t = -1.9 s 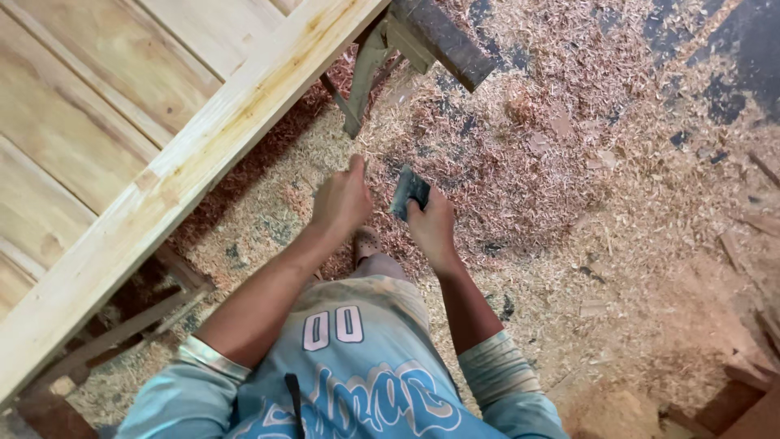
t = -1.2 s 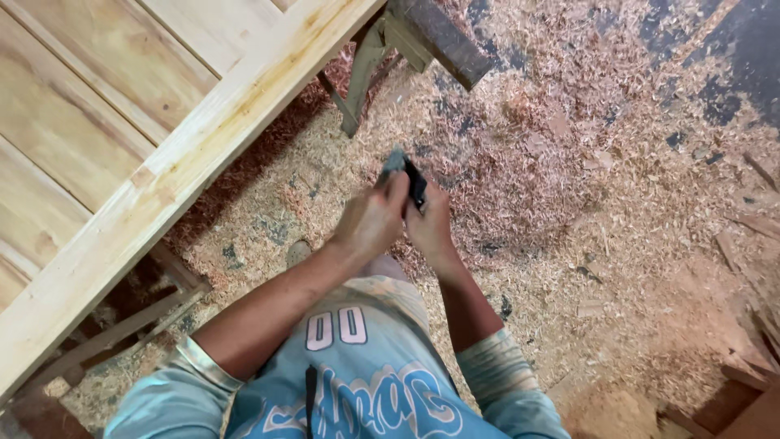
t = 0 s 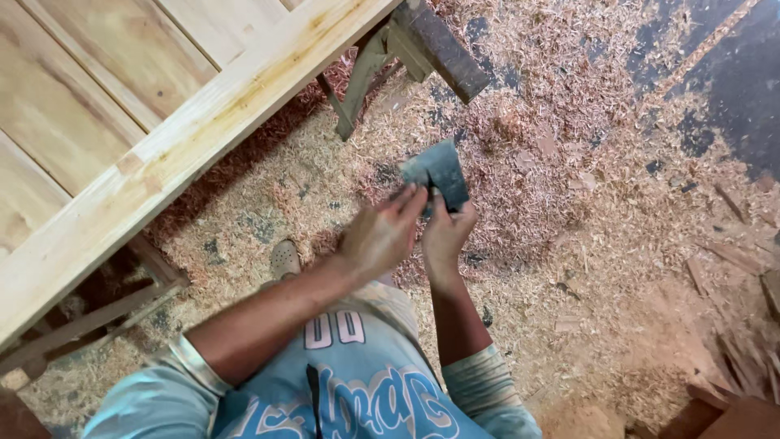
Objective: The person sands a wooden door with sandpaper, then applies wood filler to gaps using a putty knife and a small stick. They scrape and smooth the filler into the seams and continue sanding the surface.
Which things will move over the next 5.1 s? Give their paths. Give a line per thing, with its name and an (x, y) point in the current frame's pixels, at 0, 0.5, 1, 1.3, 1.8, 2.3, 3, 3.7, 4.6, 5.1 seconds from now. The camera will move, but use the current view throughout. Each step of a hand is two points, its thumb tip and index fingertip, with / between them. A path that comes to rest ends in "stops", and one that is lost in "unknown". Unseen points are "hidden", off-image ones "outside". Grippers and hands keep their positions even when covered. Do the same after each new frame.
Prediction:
dark metal scraper blade: (423, 171) (331, 165) (354, 207) (355, 204) (367, 193) (340, 161) (351, 202) (368, 226) (340, 299) (312, 282)
dark metal scraper blade: (446, 177) (408, 212) (370, 189) (457, 169) (425, 230) (410, 221) (380, 227) (373, 228) hidden hidden
left hand: (403, 218)/(417, 188) (324, 170)/(334, 171) (363, 186)/(373, 207) (334, 185)/(352, 189) (351, 170)/(361, 173) (318, 139)/(324, 143) (335, 194)/(329, 172) (362, 236)/(364, 219) (335, 300)/(340, 288) (311, 284)/(310, 273)
right hand: (432, 200)/(431, 194) (412, 218)/(407, 204) (378, 198)/(375, 178) (470, 166)/(467, 159) (437, 210)/(431, 213) (414, 214)/(412, 206) (387, 212)/(392, 210) (383, 236)/(381, 236) outside outside

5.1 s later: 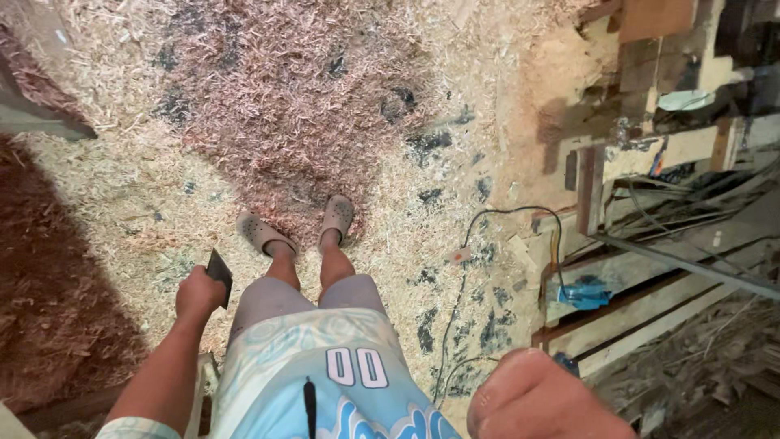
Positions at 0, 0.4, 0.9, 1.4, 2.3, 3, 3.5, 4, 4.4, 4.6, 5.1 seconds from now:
dark metal scraper blade: (219, 276) (230, 275) (228, 247) hidden hidden outside outside outside outside outside outside
left hand: (218, 279)/(209, 272) (226, 282)/(216, 275) (229, 253)/(221, 245) (312, 11)/outside outside outside outside outside outside outside outside
right hand: outside (495, 398)/(539, 402) (480, 374)/(500, 357) (433, 232)/(423, 192) (409, 167)/(405, 115) (52, 222)/(63, 230) outside outside outside outside outside

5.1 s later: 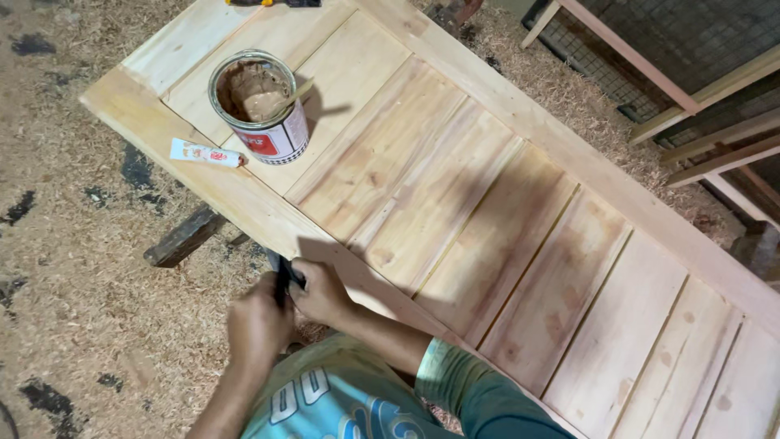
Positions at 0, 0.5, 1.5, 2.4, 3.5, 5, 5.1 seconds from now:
dark metal scraper blade: (280, 280) (303, 251) (252, 289) (188, 296) (144, 181) (180, 118) (184, 112)
dark metal scraper blade: (290, 271) (315, 251) (238, 312) (192, 361) hidden hidden hidden
flat wooden stick: (289, 101) (289, 101) (289, 101) (289, 101) (289, 101) (329, 99) (333, 94)
left hand: (272, 279)/(275, 278) (301, 256)/(300, 252) (243, 299)/(255, 286) (179, 275)/(173, 283) (119, 182)/(141, 187) (165, 113)/(181, 115) (173, 107)/(188, 111)
right hand: (292, 286)/(294, 285) (310, 269)/(307, 263) (227, 326)/(249, 305) (194, 360)/(198, 346) (318, 99)/(345, 110) (363, 98)/(358, 101) (368, 95)/(363, 99)

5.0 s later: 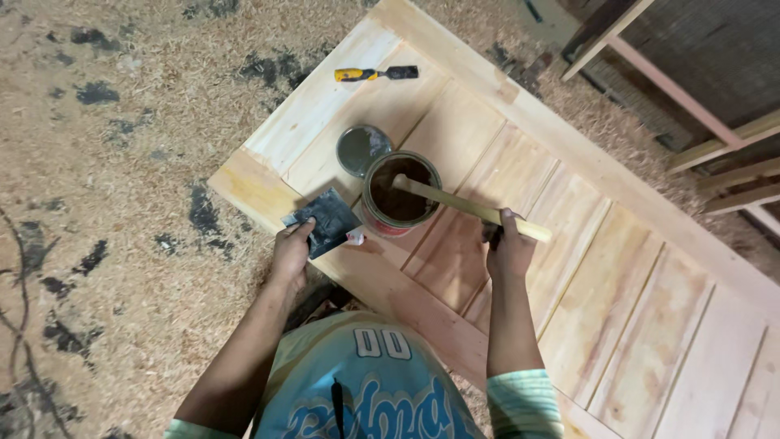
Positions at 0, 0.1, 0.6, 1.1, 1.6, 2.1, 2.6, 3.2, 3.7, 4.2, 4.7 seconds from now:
dark metal scraper blade: (323, 222) (326, 216) (337, 204) (334, 197) (332, 197) (338, 192) (330, 251) (345, 285) (285, 224) (268, 207) (268, 207)
dark metal scraper blade: hidden hidden hidden hidden hidden hidden hidden (336, 259) (391, 299) (390, 297) (409, 354)
flat wooden stick: (470, 207) (480, 207) (463, 210) (435, 208) (446, 220) (462, 221) (420, 199) stops
small white hardener tube: (355, 238) (355, 238) (355, 238) (355, 238) (355, 238) (355, 238) (355, 238) (355, 238) (355, 238) (355, 238) (367, 284)
left hand: (312, 220)/(322, 218) (318, 213)/(328, 214) (324, 199)/(335, 201) (312, 195)/(327, 198) (309, 194)/(325, 195) (315, 193)/(326, 192) (308, 253)/(322, 259) (320, 285)/(331, 279) (270, 217)/(278, 225) (314, 228)/(315, 209) (376, 322)/(391, 314)
right hand: (507, 210)/(499, 210) (519, 212)/(510, 213) (519, 219)/(507, 219) (502, 224)/(480, 213) (487, 241)/(480, 234) (507, 261)/(501, 244) (409, 245)/(406, 239) (362, 286)/(356, 275) (397, 308)/(401, 304) (394, 315)/(403, 304) (399, 302)/(402, 293)

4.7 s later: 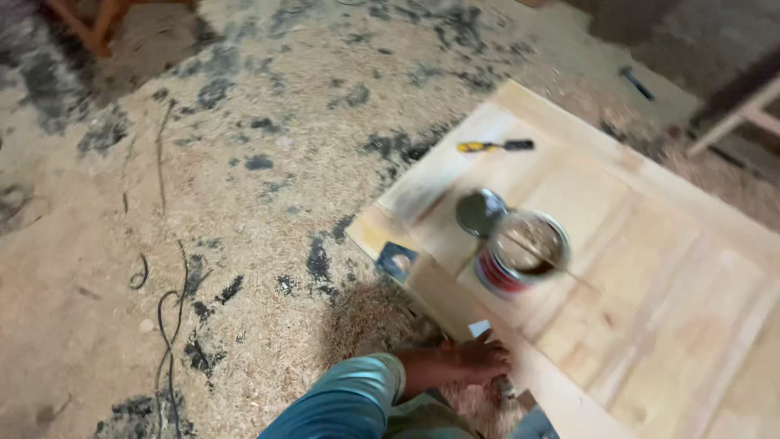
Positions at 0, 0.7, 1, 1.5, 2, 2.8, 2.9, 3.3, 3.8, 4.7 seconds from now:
dark metal scraper blade: (531, 426) outside outside outside outside (500, 427) (499, 430) (499, 427) (509, 434) outside
small white hardener tube: (487, 338) outside (632, 432) (634, 431) (626, 438) (608, 415) (608, 414) (603, 403) (594, 393) (572, 397)
left hand: (493, 382)/(510, 376) (544, 409)/(575, 414) (571, 416)/(587, 406) (570, 412)/(588, 404) (571, 415)/(589, 406) (581, 393)/(581, 385) (581, 394)/(583, 386) (579, 394)/(581, 384) (577, 390)/(580, 382) (581, 386)/(581, 383)
right hand: (520, 363)/(521, 355) outside outside outside outside/(504, 434) (505, 430)/(499, 429) (505, 432)/(500, 430) (506, 430)/(497, 431) (516, 433)/outside outside

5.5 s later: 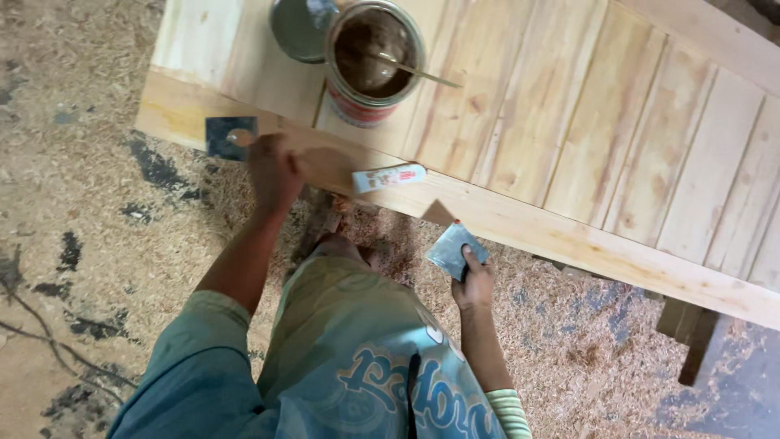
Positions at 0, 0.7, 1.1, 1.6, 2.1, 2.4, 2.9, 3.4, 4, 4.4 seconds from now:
dark metal scraper blade: (230, 137) (235, 160) (330, 193) (548, 304) (638, 412) (652, 415) outside outside outside outside
dark metal scraper blade: (456, 250) (451, 243) (475, 277) (634, 396) outside outside outside outside outside outside
left hand: (291, 154)/(283, 135) (218, 164)/(221, 157) (310, 197)/(319, 177) (540, 279)/(546, 283) (635, 391)/(633, 394) (642, 390)/(637, 398) outside/(777, 429) (775, 426)/(772, 437) outside outside
right hand: (467, 248)/(468, 239) (461, 240)/(465, 228) (481, 281)/(487, 268) (640, 418)/(645, 405) outside outside outside outside outside outside

